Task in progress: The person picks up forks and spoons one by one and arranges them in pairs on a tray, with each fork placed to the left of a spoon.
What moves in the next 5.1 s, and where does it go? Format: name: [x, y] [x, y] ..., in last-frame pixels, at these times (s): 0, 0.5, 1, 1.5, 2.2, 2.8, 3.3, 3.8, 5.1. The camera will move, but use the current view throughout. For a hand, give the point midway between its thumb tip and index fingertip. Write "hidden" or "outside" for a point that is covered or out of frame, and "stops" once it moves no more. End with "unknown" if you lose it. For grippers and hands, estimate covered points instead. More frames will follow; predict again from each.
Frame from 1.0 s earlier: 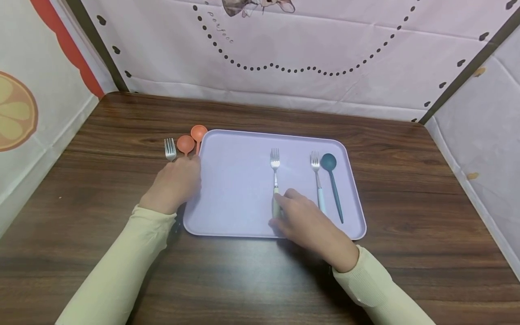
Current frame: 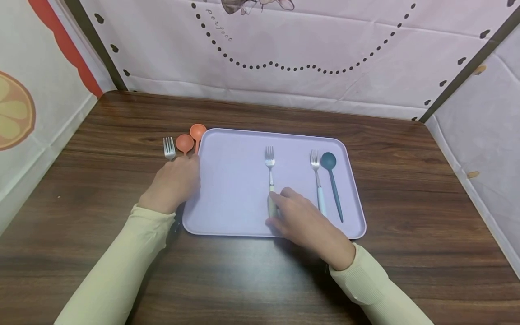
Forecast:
right hand: [258, 207] [260, 205] [274, 189] [300, 176] [325, 167] [332, 167] [333, 169] [334, 171] [343, 186]

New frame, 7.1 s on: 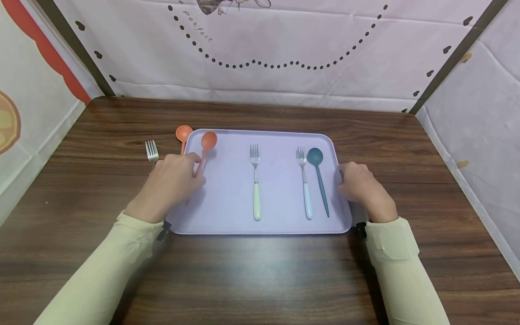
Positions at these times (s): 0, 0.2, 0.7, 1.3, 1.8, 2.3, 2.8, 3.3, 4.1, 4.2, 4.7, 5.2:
coral pink spoon: [199, 170] [201, 170] [206, 169] [216, 172] [227, 174] [237, 175] [245, 178] [254, 180] [265, 186] [265, 187] stops
left hand: [189, 169] [192, 168] [197, 168] [206, 171] [217, 171] [229, 172] [237, 174] [243, 182] [254, 187] [256, 186] [258, 193] [257, 207]

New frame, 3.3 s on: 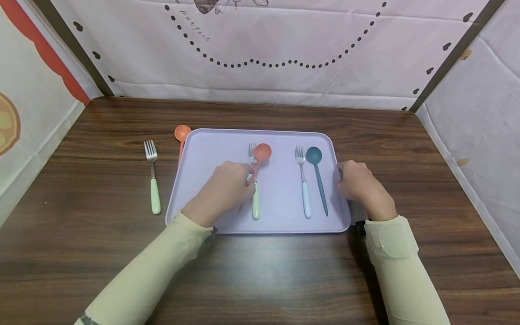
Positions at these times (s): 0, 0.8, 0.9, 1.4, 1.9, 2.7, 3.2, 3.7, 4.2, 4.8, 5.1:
coral pink spoon: [253, 180] [263, 186] [264, 186] [267, 186] stops
left hand: [241, 181] [252, 186] [254, 186] [256, 193] [255, 206] [260, 199] [251, 183] [235, 173] [221, 170] [204, 165] [199, 162]

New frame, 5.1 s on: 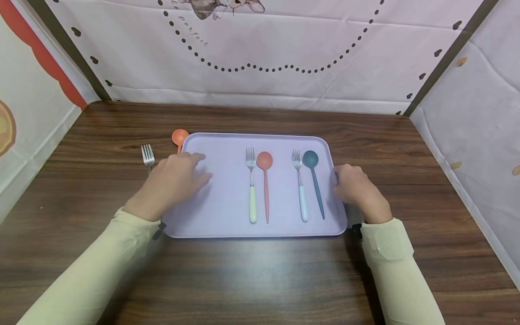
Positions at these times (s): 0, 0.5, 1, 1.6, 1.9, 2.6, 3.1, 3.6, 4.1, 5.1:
orange spoon: [177, 163] [177, 163] [177, 163] [176, 163] [176, 162] [173, 163] [169, 162] [175, 163] [183, 166] [198, 175]
left hand: [196, 165] [186, 160] [176, 158] [170, 160] [170, 158] [161, 161] [158, 162] [163, 163] [171, 167] [187, 177]

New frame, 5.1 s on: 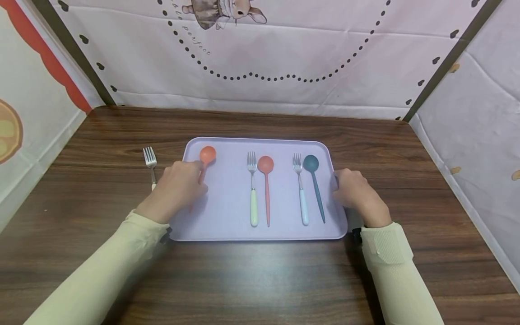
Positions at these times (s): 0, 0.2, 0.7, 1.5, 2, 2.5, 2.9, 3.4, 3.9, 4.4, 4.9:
orange spoon: [200, 181] [202, 182] [206, 186] [209, 188] stops
left hand: [189, 183] [190, 184] [194, 188] [197, 190] [193, 204] [194, 212] [196, 196] [184, 182] [174, 177] [165, 176] [156, 178]

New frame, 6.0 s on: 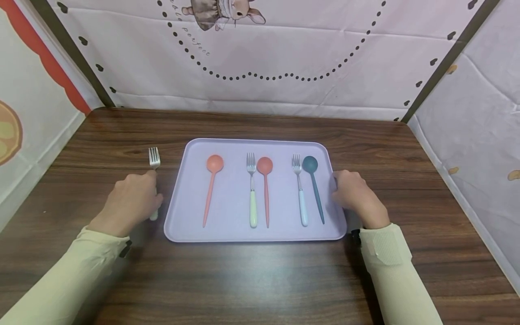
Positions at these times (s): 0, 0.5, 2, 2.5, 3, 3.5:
green-handled fork: [154, 183] [156, 182] [178, 183] [185, 186] [189, 188] [190, 187]
left hand: [147, 191] [146, 189] [168, 188] [173, 191] [176, 195] [180, 196]

